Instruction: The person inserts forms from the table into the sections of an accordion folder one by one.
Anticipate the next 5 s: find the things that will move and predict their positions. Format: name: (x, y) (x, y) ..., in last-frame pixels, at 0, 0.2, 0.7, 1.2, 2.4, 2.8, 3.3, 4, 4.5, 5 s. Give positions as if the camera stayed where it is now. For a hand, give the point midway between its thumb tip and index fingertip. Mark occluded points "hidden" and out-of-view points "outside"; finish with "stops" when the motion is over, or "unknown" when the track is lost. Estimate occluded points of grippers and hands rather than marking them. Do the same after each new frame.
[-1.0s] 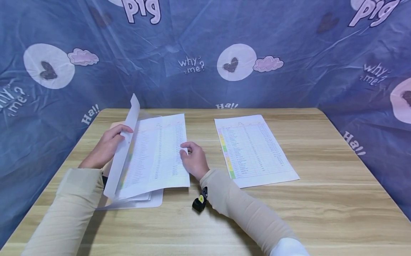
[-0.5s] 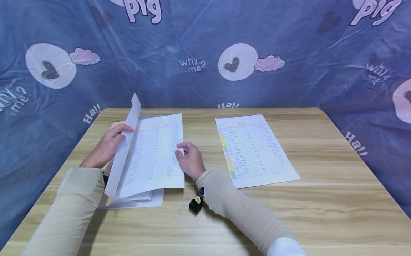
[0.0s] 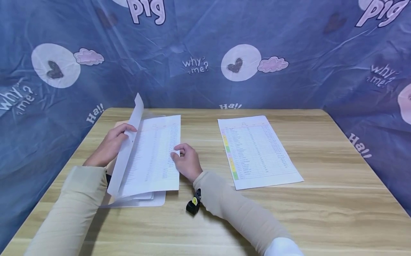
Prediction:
printed form with colored margin: (149, 154) (147, 154) (144, 155) (143, 155) (139, 154) (139, 154) (138, 154) (143, 156) stops
right hand: (175, 152) (172, 152) (168, 154) (164, 156) (155, 155) (154, 155) (152, 155) (164, 154) (185, 150) (207, 147)

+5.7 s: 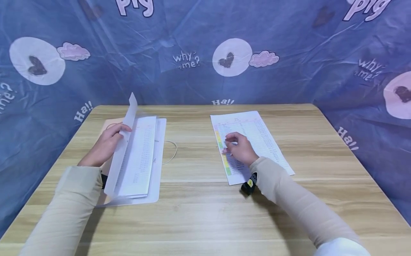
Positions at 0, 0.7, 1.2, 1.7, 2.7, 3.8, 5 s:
printed form with colored margin: (248, 144) (248, 144) (248, 144) (248, 145) (248, 143) (243, 137) (222, 136)
right hand: (230, 140) (262, 141) (280, 140) (280, 145) (278, 145) (276, 139) (253, 135)

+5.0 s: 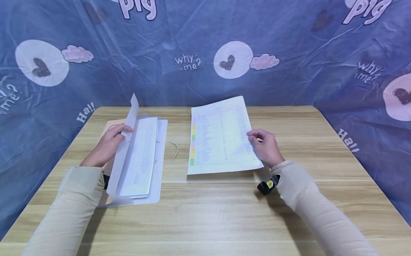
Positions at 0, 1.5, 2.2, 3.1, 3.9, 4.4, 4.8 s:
printed form with colored margin: (223, 137) (193, 141) (178, 146) (165, 147) (153, 150) (148, 150) (146, 150)
right hand: (254, 136) (224, 137) (208, 139) (194, 140) (182, 144) (177, 145) (173, 146)

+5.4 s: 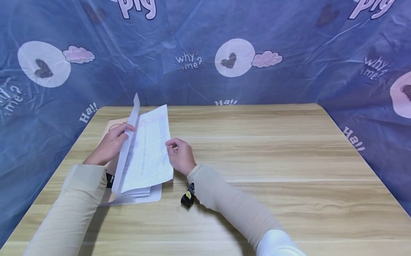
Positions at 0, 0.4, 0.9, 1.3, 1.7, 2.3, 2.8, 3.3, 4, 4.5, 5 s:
printed form with colored margin: (143, 150) (144, 149) (141, 150) (139, 151) (140, 151) (138, 152) (137, 154) (136, 156) (137, 159) (143, 160) hidden
left hand: (132, 132) (133, 131) (134, 130) (135, 131) (137, 132) (139, 132) (141, 134) (142, 135) (146, 137) (154, 136) (159, 142)
right hand: (169, 146) (170, 146) (165, 146) (161, 147) (163, 146) (156, 149) (151, 150) (148, 151) (144, 153) (149, 155) (159, 154)

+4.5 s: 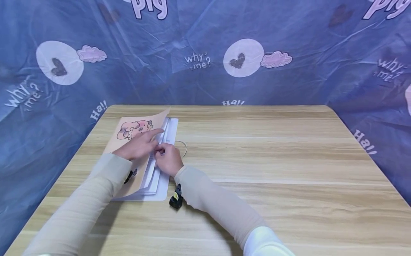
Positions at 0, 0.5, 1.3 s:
right hand: (157, 153) (167, 152) unknown

